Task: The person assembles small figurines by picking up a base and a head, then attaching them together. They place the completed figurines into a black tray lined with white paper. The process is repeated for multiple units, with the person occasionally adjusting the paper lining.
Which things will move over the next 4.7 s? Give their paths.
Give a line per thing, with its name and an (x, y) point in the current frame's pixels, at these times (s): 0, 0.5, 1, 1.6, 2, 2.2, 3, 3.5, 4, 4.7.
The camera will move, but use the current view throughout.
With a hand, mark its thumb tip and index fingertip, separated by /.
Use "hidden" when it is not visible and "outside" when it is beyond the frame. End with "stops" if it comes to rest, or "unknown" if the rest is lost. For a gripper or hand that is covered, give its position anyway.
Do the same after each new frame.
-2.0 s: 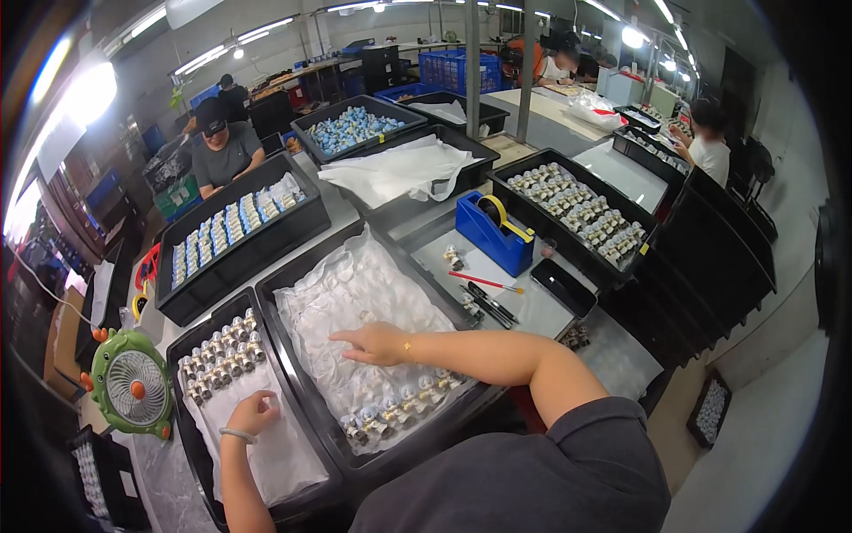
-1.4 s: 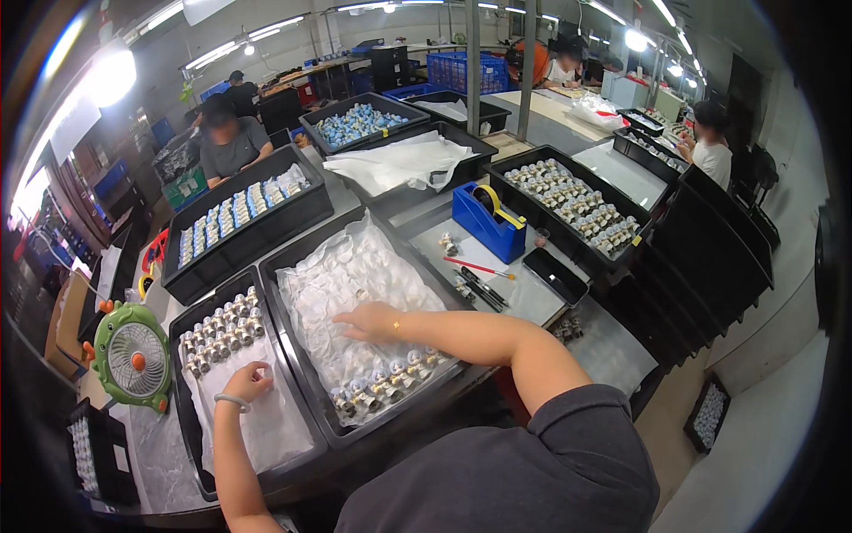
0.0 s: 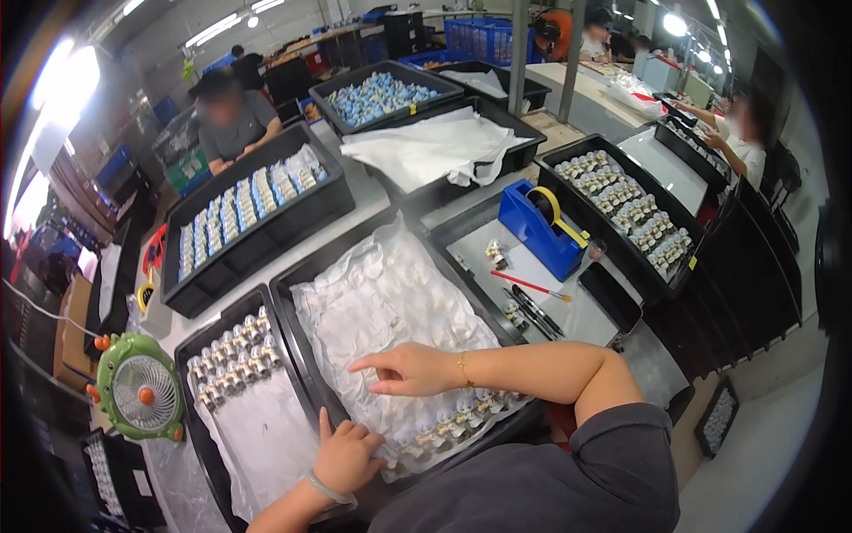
blue-haired figurine: (382, 457) (303, 413) (315, 431) (311, 440) (330, 437) (332, 432) (326, 430) (321, 428) (321, 428) (339, 438)
black craft knife: (537, 309) (537, 309) (537, 309) (537, 309) (537, 309) (537, 309) (537, 309) (549, 292) (372, 406) (385, 423)
left hand: (379, 461)/(379, 441) (280, 423)/(298, 384) (354, 455)/(295, 405) (350, 463)/(294, 413) (367, 461)/(315, 411) (365, 456)/(318, 406) (346, 465)/(309, 399) (340, 464)/(310, 394) (313, 462)/(320, 385) (355, 487)/(331, 403)
right hand: (376, 392)/(351, 370) (388, 380)/(365, 361) (393, 372)/(370, 356) unknown

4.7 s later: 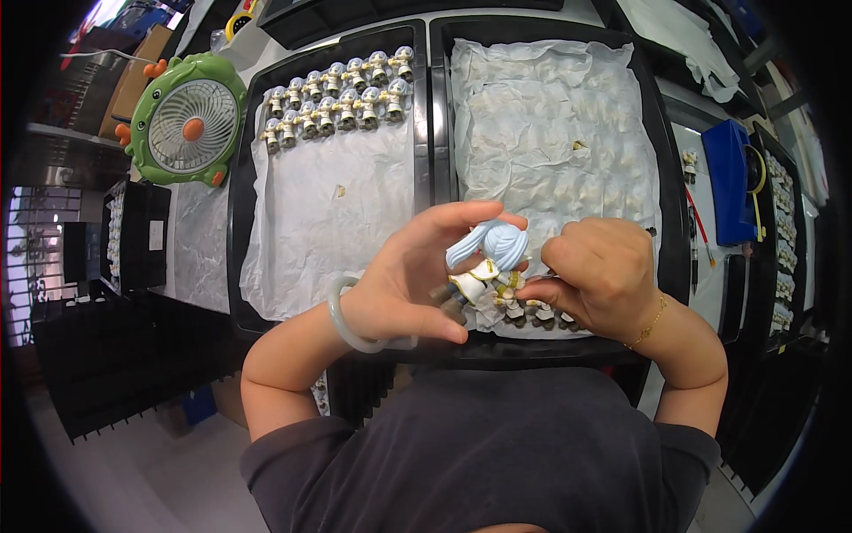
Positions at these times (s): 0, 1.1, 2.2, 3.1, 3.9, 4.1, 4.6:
blue-haired figurine: (483, 266) (487, 283) (443, 254) (428, 192) (495, 155) (507, 170) (481, 191)
black craft knife: (549, 274) (549, 288) (551, 259) (741, 298) (710, 304) (698, 283) (696, 286)
left hand: (464, 353)/(495, 205) (460, 367)/(506, 222) (446, 277)/(443, 199) (440, 225)/(429, 153) (509, 199)/(477, 117) (529, 213)/(487, 125) (494, 235)/(469, 141)
right hand: (520, 291)/(564, 270) (523, 311)/(556, 281) (473, 295)/(501, 271) (738, 311)/(739, 297) (708, 311)/(710, 291) (693, 296)/(698, 274) (689, 264)/(697, 253)

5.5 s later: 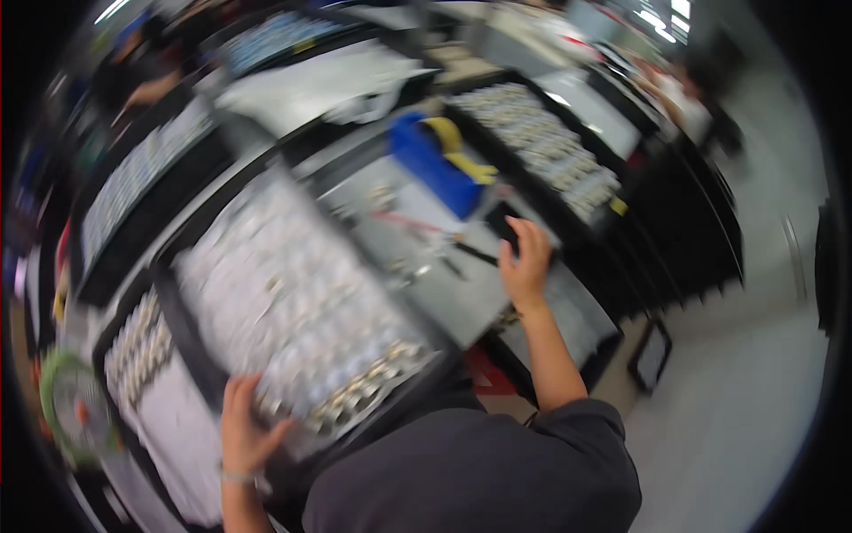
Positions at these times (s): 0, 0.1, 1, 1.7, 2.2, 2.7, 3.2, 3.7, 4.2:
blue-haired figurine: (270, 404) (257, 413) (241, 383) (252, 389) (259, 397) (264, 397) stops
black plastic tray: (706, 200) (706, 200) (713, 202) (654, 173) (550, 119) (542, 118) stops
white paper sheet: (319, 83) (319, 83) (319, 83) (319, 83) (319, 83) (319, 83) (324, 85) (326, 83) (291, 85)
left hand: (286, 426)/(254, 380) (277, 429)/(246, 383) (257, 403)/(225, 366) (269, 410)/(239, 368) (279, 416)/(245, 373) (285, 419)/(249, 375) (291, 417)/(253, 375) stops
right hand: (506, 243)/(512, 221) (544, 227)/(556, 205) (723, 221)/(730, 227) (649, 190)/(656, 185) (537, 133)/(547, 129) (401, 118)/(403, 105) (290, 125)/(292, 121) (296, 109)/(305, 103) (276, 47)/(290, 44)

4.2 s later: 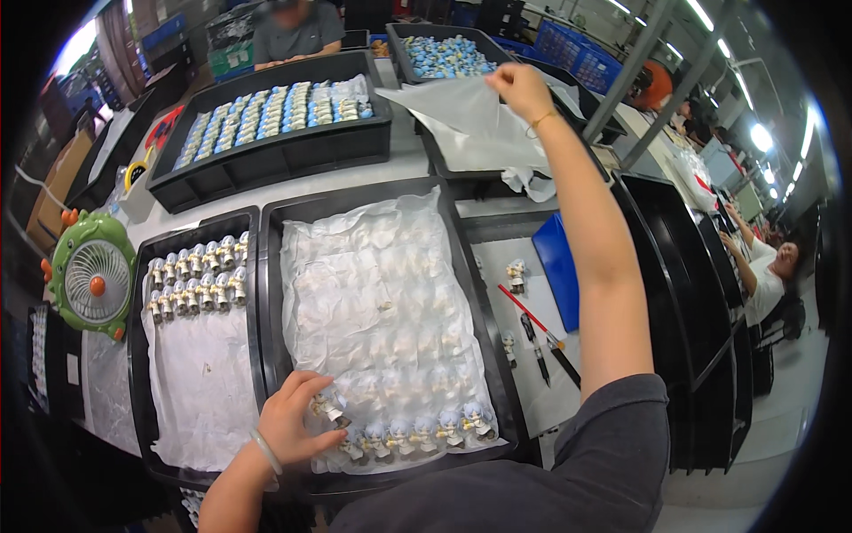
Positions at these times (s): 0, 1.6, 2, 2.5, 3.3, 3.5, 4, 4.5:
blue-haired figurine: (330, 408) (711, 253) (725, 238) (694, 228) (652, 217) (645, 192) (626, 236) hidden
white paper sheet: (473, 120) (691, 357) (699, 347) (670, 324) (662, 284) (661, 273) stops
left hand: (341, 435)/(328, 382) (711, 276)/(712, 262) (731, 234)/(734, 241) (691, 197)/(672, 194) (652, 226)/(643, 201) (645, 209)/(640, 181) (624, 242)/(620, 222) (637, 215)/(627, 206)
right hand: (485, 79)/(496, 84) (734, 287)/(733, 287) (732, 278)/(731, 277) (775, 398)/(781, 370) (663, 313)/(669, 281) (653, 331)/(658, 295) (660, 328)/(669, 288) (655, 324)/(665, 290)

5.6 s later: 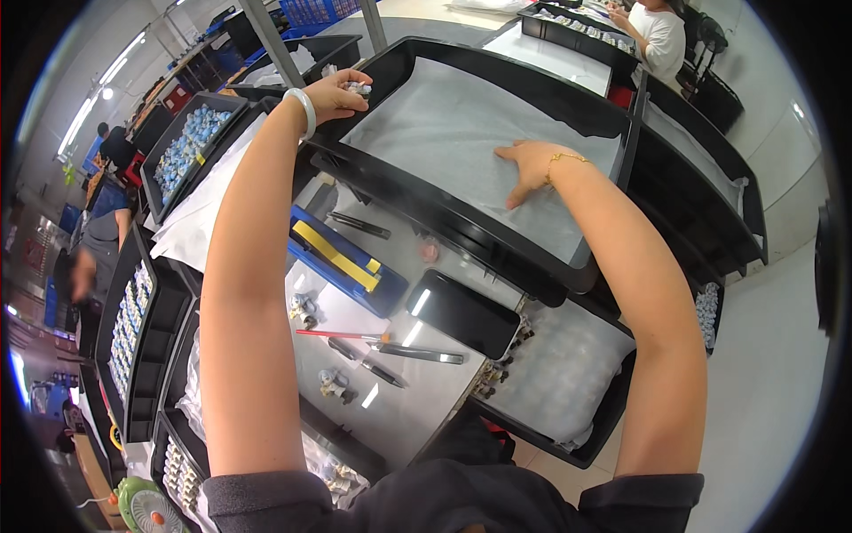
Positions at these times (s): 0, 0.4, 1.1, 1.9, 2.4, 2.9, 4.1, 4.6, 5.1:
blue-haired figurine: (357, 89) (354, 107) hidden hidden hidden hidden hidden hidden hidden
blue-haired figurine: hidden hidden hidden (303, 523) (303, 523) (303, 523) (303, 523) (303, 523) (271, 521)
left hand: (365, 109)/(370, 85) (355, 125)/(352, 99) (355, 163)/(340, 151) outside/(290, 529) unknown
right hand: (518, 208)/(502, 152) (509, 207)/(501, 151) (508, 213)/(501, 156) (689, 69)/(664, 52) (692, 467)/(711, 455) outside unknown

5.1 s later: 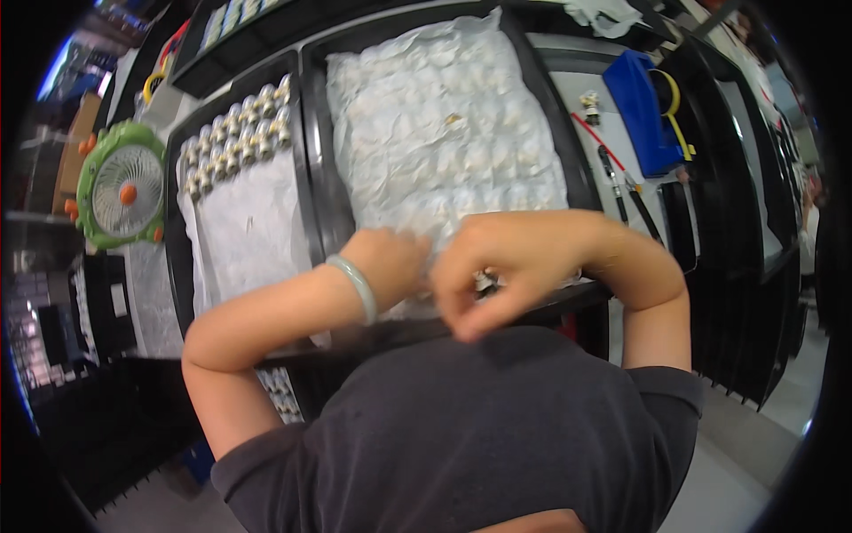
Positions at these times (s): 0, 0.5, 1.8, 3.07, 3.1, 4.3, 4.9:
blue-haired figurine: (387, 263) (355, 225) (347, 236) (209, 208) (208, 210) (193, 215) (193, 215)
blue-haired figurine: (485, 280) (485, 280) (485, 280) (485, 280) (485, 280) (454, 280) (308, 214)
left hand: (412, 282)/(407, 263) (341, 223)/(363, 191) (364, 269)/(341, 198) (208, 231)/(202, 193) (208, 233)/(203, 195) (446, 273)/(442, 259) (332, 291)/(319, 171)
right hand: (469, 338)/(466, 329) (410, 194)/(404, 178) (439, 207)/(431, 200) (440, 205)/(435, 199) (440, 205)/(435, 199) (431, 173)/(429, 171) (438, 188)/(436, 185)

